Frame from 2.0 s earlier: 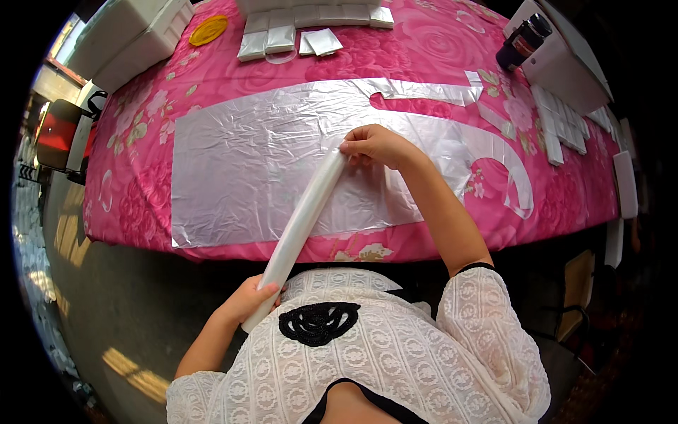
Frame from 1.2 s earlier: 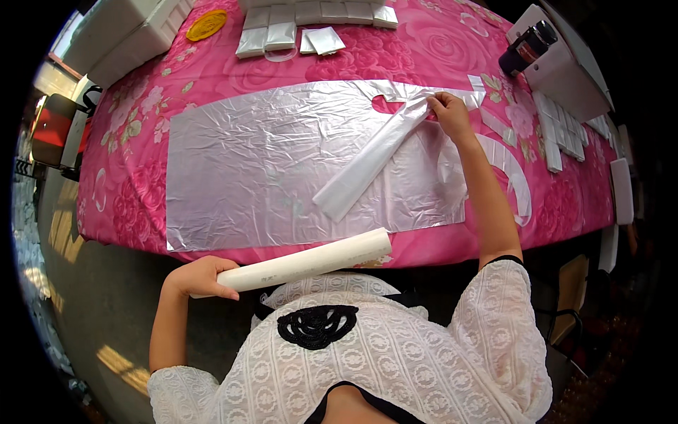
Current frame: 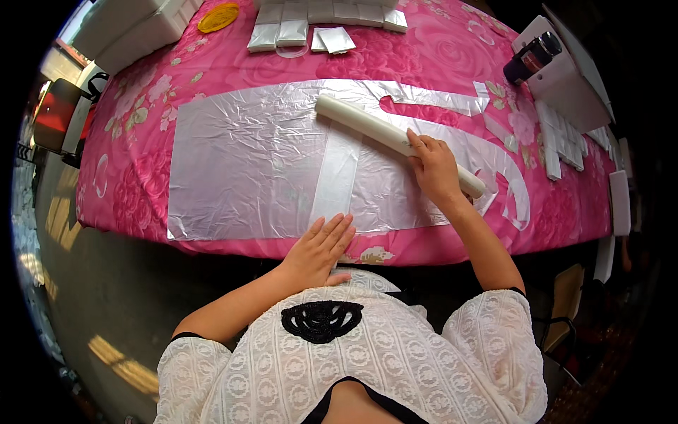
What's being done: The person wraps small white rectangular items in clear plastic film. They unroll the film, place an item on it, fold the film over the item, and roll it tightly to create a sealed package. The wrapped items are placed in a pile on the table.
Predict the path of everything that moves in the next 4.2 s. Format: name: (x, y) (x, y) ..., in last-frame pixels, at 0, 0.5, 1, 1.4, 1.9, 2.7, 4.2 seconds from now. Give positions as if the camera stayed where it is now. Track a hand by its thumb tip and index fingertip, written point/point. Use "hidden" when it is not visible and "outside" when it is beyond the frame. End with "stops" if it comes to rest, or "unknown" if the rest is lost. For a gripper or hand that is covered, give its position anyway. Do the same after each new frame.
white plastic tube: (400, 141) (359, 197) (345, 102) stops
translucent plastic apron: (338, 180) (340, 171) (338, 181) (338, 180) (342, 185) (336, 149) (344, 166)
left hand: (348, 280)/(350, 229) (333, 257)/(356, 231) (335, 261)/(355, 241) (326, 261)/(347, 242) (326, 208)/(323, 181) (336, 220)/(335, 184) (327, 173)/(311, 147)
right hand: (414, 159)/(410, 133) (384, 205)/(371, 179) (362, 111)/(348, 91) (359, 229)/(336, 212) (353, 190)/(351, 190) (350, 191)/(340, 162) (355, 168)/(360, 179)

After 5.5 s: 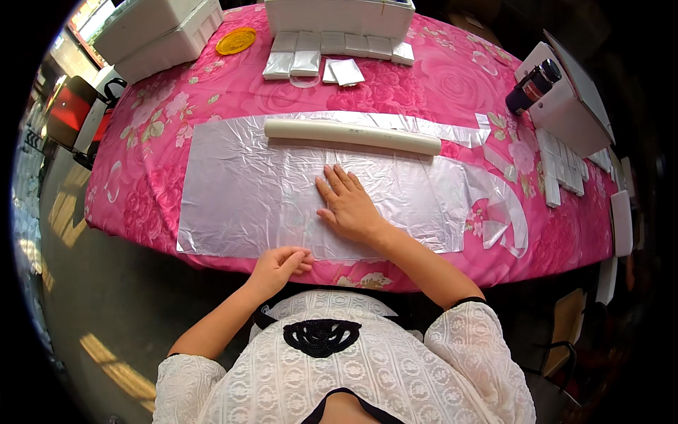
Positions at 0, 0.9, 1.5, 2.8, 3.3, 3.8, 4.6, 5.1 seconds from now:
white plastic tube: (353, 134) (353, 134) (358, 147) (360, 202) (360, 202) (360, 202) (358, 205) (370, 206)
translucent plastic apron: (339, 196) (352, 70) (356, 74) stops
translucent plastic apron: (302, 185) (302, 185) (302, 185) (372, 197) (337, 197) (335, 193) (315, 195) (318, 189)
left hand: (299, 252)/(308, 251) (284, 289)/(289, 270) (292, 270)/(299, 252) (393, 232)/(391, 203) (326, 226)/(325, 230) (323, 210)/(317, 220) (236, 195)/(237, 200) (292, 200)/(295, 172)
right hand: (319, 211)/(320, 179) (363, 81)/(363, 84) (398, 171)/(401, 149) (426, 224)/(431, 215) (355, 258)/(355, 237) (436, 210)/(433, 210) (357, 287)/(379, 287) (366, 288)/(382, 291)

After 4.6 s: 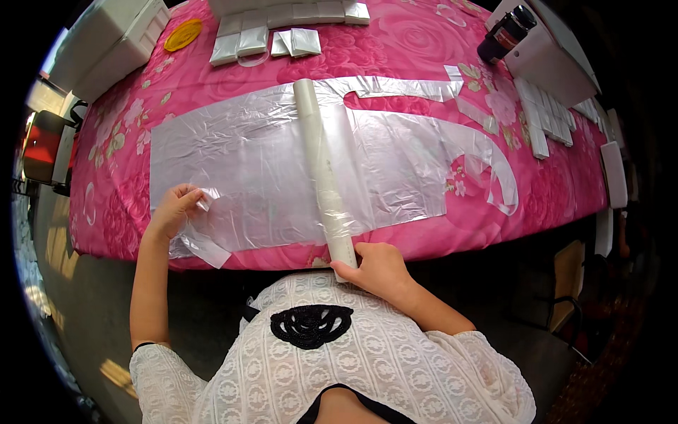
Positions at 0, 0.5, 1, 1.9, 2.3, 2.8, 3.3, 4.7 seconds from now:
white plastic tube: (325, 178) (337, 178) (340, 177) (338, 170) (338, 170) (338, 170) (338, 170) (189, 201)
translucent plastic apron: (281, 175) (279, 169) (279, 169) (276, 170) (272, 148) (271, 146) (268, 168) (193, 191)
left hand: (200, 191)/(202, 196) (252, 186)/(250, 156) (327, 198)/(323, 159) (328, 199)/(322, 161) (336, 202)/(327, 162) (244, 174)/(218, 149) (202, 183)/(191, 170) (188, 261)/(176, 247)
right hand: (335, 267)/(360, 262) (345, 266)/(364, 266) (341, 225)/(364, 230) (506, 71)/(495, 63) (184, 161)/(196, 112) (207, 182)/(202, 128) (402, 60)/(413, 44) (200, 213)/(187, 186)

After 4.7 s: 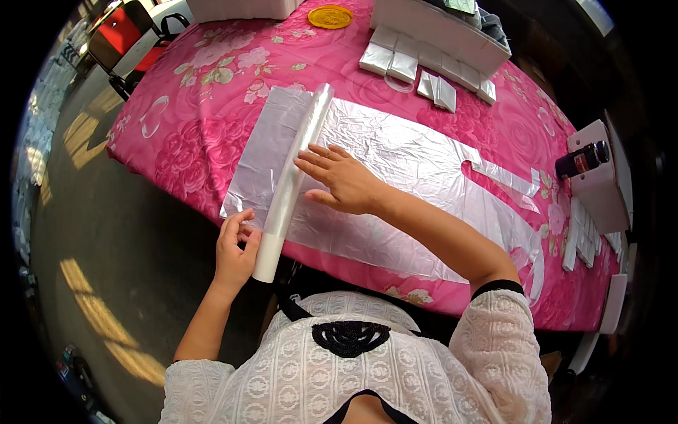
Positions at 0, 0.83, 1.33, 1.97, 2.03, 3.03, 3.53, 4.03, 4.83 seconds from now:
white plastic tube: (291, 178) (337, 171) (413, 195) (372, 249) (369, 249) (362, 247) (337, 261) (380, 277) (422, 223)
translucent plastic apron: (293, 170) (344, 140) (417, 171) (372, 242) (369, 241) (368, 240) (400, 220) (418, 216) (419, 206)
left hand: (257, 233)/(250, 214) (305, 278)/(328, 253) (373, 292)/(387, 271) (343, 300)/(343, 285) (338, 304)/(339, 289) (313, 292)/(331, 298) (282, 314)/(294, 305) (306, 288)/(319, 267) (385, 304)/(406, 262)
right hand: (304, 197)/(296, 163) (333, 130)/(333, 119) (422, 171)/(415, 153) (459, 166)/(462, 162) (465, 168)/(464, 167) (437, 192)/(431, 189) (474, 174)/(470, 176) (475, 168)/(472, 169) (440, 198)/(445, 182)

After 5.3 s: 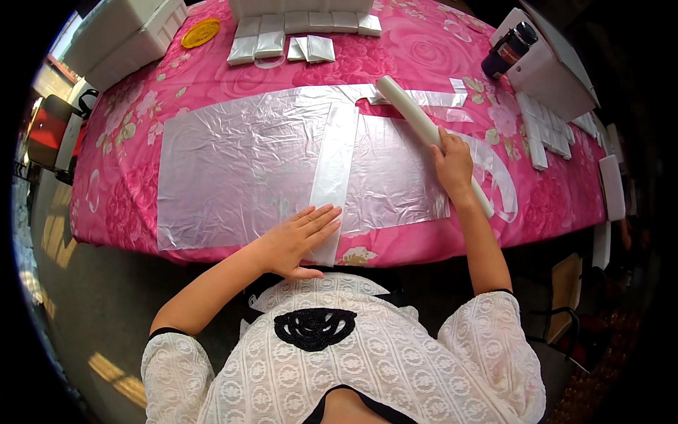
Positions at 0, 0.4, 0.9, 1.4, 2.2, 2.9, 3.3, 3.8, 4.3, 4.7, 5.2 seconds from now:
white plastic tube: (436, 143) (347, 185) (341, 110) stops
translucent plastic apron: (333, 178) (331, 171) (331, 188) (332, 186) (332, 154) (330, 158) (335, 181) (334, 177) (338, 173) (340, 175) (328, 173)
left hand: (323, 275)/(339, 223) (331, 258)/(353, 235) (328, 269)/(344, 245) (321, 253)/(337, 225) (340, 223)/(334, 181) (324, 204)/(327, 190) (328, 228)/(329, 215) (322, 198)/(308, 167) (339, 196)/(328, 156) (353, 214)/(331, 160) (290, 263)/(298, 263)
right hand: (428, 149)/(434, 128) (354, 192)/(341, 168) (350, 143)/(329, 126) (355, 222)/(338, 206) (343, 179)/(350, 189) (348, 189)/(336, 161) (357, 198)/(344, 194) (349, 186)/(351, 191) (347, 180)/(353, 189) (345, 191)/(358, 191) (305, 193)/(307, 154)

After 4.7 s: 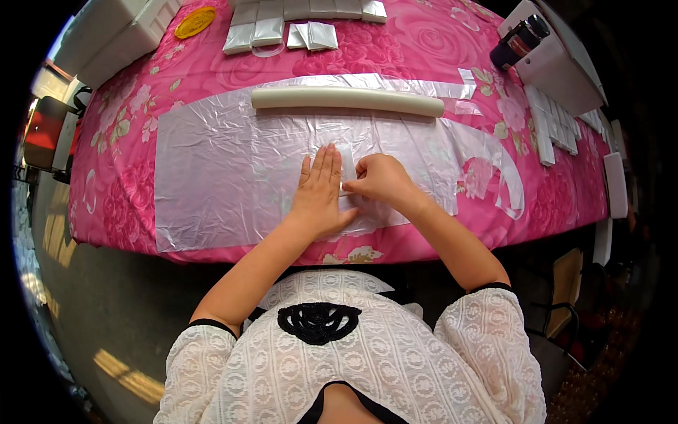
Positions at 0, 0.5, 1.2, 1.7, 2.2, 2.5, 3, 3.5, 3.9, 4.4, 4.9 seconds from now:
white plastic tube: (349, 99) (349, 99) (349, 99) (349, 99) (367, 129) (332, 177) (357, 177) (366, 174) (359, 181) (352, 177) (365, 177)
translucent plastic apron: (344, 170) (332, 167) (273, 178) (329, 40) (334, 36) stops
translucent plastic apron: (288, 162) (288, 162) (288, 162) (288, 162) (288, 162) (288, 162) (368, 163) (340, 160) (311, 172) (295, 166) (295, 166)
left hand: (357, 209)/(334, 152) (294, 261)/(301, 260) (255, 254)/(252, 236) (261, 261)/(259, 241) (277, 230)/(279, 201) (341, 208)/(325, 152) (368, 224)/(364, 171) (373, 196)/(370, 176) (231, 183)/(233, 181) (146, 161)/(152, 145) (348, 175)/(346, 141)
right hand: (350, 185)/(362, 184) (308, 187)/(309, 147) (295, 168)/(296, 162) (340, 48)/(355, 45) (396, 161)/(395, 135) (376, 198)/(374, 169) (493, 158)/(496, 153) (396, 205)/(393, 190) (371, 254)/(392, 233) (364, 260)/(381, 260) (371, 261)/(382, 261)

